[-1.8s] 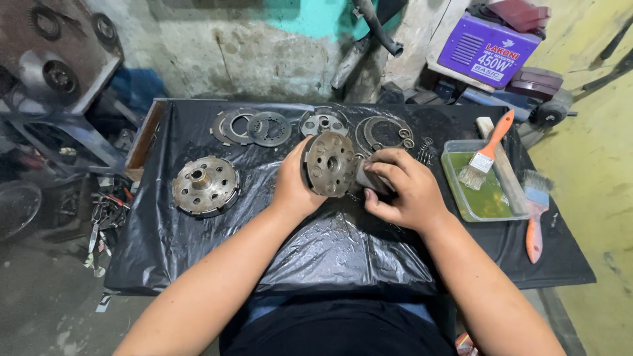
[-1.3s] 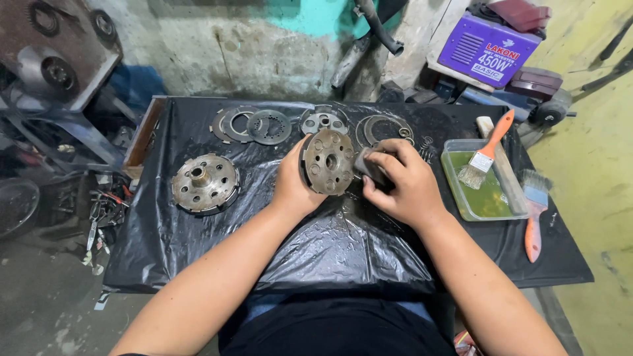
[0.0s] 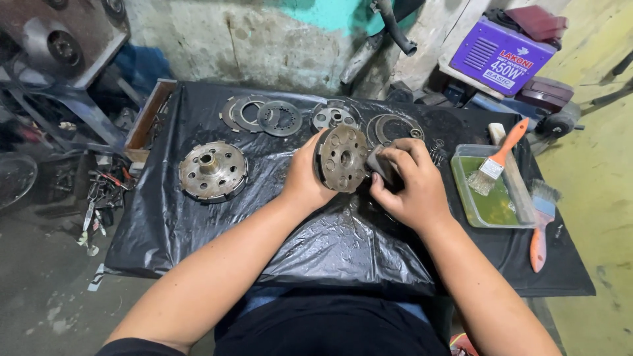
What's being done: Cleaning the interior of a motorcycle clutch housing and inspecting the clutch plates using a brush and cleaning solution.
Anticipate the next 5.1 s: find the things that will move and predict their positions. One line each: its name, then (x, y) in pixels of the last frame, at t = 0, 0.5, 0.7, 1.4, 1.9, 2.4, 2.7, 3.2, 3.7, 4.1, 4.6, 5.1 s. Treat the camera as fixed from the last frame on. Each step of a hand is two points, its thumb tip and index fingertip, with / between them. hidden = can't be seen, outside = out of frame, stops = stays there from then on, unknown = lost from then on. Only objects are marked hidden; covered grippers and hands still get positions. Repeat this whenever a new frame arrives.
round metal clutch housing: (342, 158) (343, 158) (344, 158) (345, 160) (357, 176) (361, 180) (359, 179) (358, 177) stops
dark gray abrasive block: (383, 166) (371, 180) (364, 184) (366, 185) (375, 185) (378, 185) (379, 184) (371, 190) (369, 192) stops
left hand: (355, 159)/(344, 143) (358, 160)/(345, 145) (357, 161)/(343, 147) (352, 163)/(343, 144) (360, 181)/(358, 157) (359, 181)/(360, 160) (358, 180)/(358, 158) (358, 180)/(358, 160) (360, 181)/(359, 161) (359, 183)/(358, 162) (357, 180)/(355, 159) (362, 185)/(356, 157)
right hand: (375, 176)/(381, 157) (366, 190)/(370, 170) (359, 196)/(362, 179) (360, 197)/(360, 183) (364, 192)/(364, 176) (368, 195)/(371, 177) (367, 193)/(371, 174) (363, 202)/(366, 185) (361, 203)/(365, 185) (362, 201)/(364, 184) (359, 204)/(361, 188) (359, 205)/(363, 190)

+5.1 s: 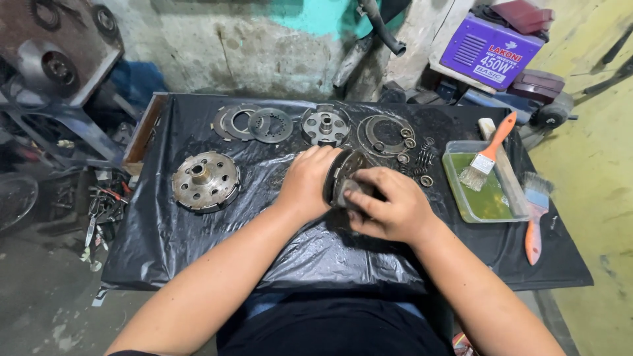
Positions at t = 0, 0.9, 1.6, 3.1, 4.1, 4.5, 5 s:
dark gray abrasive block: (355, 194) (352, 197) (373, 169) (363, 189) (368, 182) (376, 169) (373, 171)
right hand: (350, 207)/(352, 192) (346, 209)/(348, 194) (361, 178)/(367, 159) (351, 203)/(351, 184) (359, 194)/(361, 171) (366, 176)/(372, 155) (362, 181)/(369, 159)

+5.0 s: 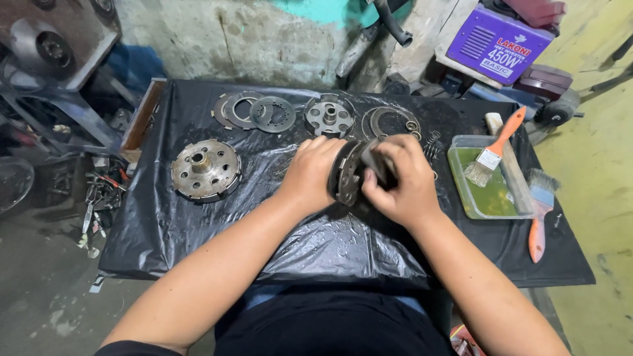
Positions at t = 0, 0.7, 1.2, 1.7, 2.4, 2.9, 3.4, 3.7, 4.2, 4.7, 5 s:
dark gray abrasive block: (378, 164) (369, 179) (379, 165) (380, 162) (372, 183) (366, 186) (363, 187) (380, 162) (380, 166) (378, 166) (367, 183)
right hand: (366, 174)/(374, 151) (360, 188)/(365, 166) (370, 174)/(377, 153) (372, 169)/(379, 148) (361, 192)/(368, 168) (357, 198)/(361, 175) (355, 200)/(360, 177) (369, 168)/(380, 150) (370, 174)/(380, 154) (368, 175)/(376, 155) (359, 194)/(363, 172)

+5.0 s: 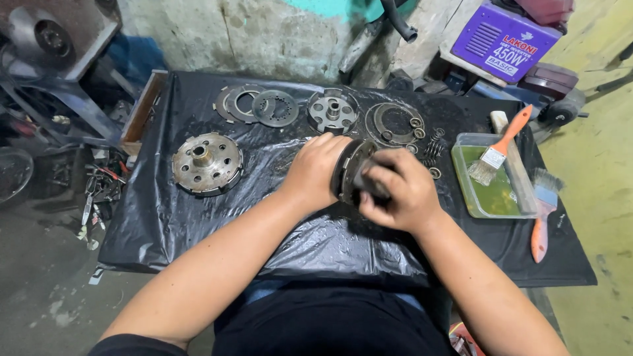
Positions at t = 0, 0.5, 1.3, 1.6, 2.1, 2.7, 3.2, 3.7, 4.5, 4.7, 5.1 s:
dark gray abrasive block: (371, 180) (377, 176) (370, 183) (377, 174) (379, 174) (367, 186) (364, 188) (363, 190) (378, 170) (358, 192) (367, 187)
right hand: (363, 191)/(367, 169) (367, 186)/(374, 164) (360, 196)/(365, 174) (367, 186)/(373, 162) (367, 187)/(375, 163) (360, 198)/(366, 175) (358, 201)/(363, 179) (357, 202)/(361, 182) (367, 177)/(379, 156) (353, 204)/(358, 181) (356, 198)/(362, 173)

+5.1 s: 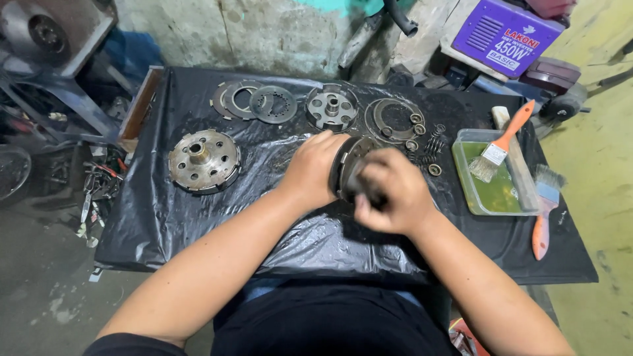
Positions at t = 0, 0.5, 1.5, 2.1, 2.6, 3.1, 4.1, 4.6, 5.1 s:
round metal clutch housing: (353, 168) (353, 169) (350, 165) (350, 170) (354, 176) (354, 171) (343, 153) (341, 149) (342, 148)
dark gray abrasive block: (366, 184) (361, 186) (368, 176) (383, 156) (387, 159) (388, 156) (374, 177) (373, 174) (368, 175)
left hand: (356, 175)/(355, 146) (359, 177)/(358, 150) (360, 170)/(352, 147) (363, 173)/(357, 147) (362, 180)/(361, 151) (364, 179)/(360, 150) (357, 154)/(344, 139) stops
right hand: (356, 195)/(361, 170) (355, 200)/(359, 179) (359, 189)/(365, 162) (377, 163)/(384, 141) (380, 161)/(388, 141) (378, 162)/(385, 142) (367, 191)/(365, 169) (364, 187)/(367, 166) (362, 189)/(364, 167)

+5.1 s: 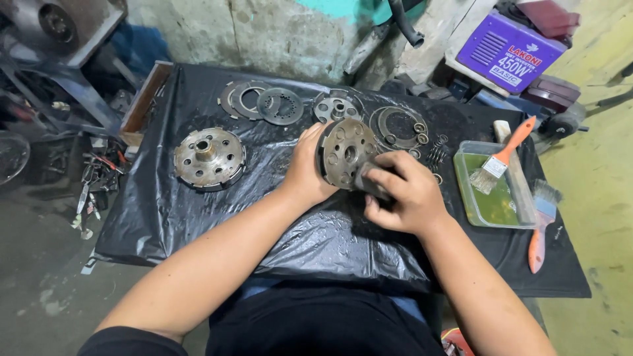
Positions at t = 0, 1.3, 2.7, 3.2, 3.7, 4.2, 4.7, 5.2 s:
round metal clutch housing: (347, 153) (343, 149) (343, 148) (350, 156) (322, 127) (331, 133) (313, 103) (278, 85)
dark gray abrasive block: (372, 181) (377, 176) (381, 171) (390, 161) (436, 129) (432, 140) (427, 138) (426, 139)
left hand: (361, 159)/(348, 142) (367, 158)/(355, 136) (371, 149)/(355, 127) (373, 148)/(355, 127) (367, 136)/(347, 117) (368, 136)/(345, 119) (340, 117)/(318, 103) (252, 88)/(258, 80)
right hand: (365, 194)/(368, 173) (369, 183)/(372, 162) (374, 179)/(376, 157) (383, 170)/(389, 146) (439, 140)/(448, 114) (446, 147)/(436, 117) (432, 146)/(430, 119) (428, 146)/(427, 120)

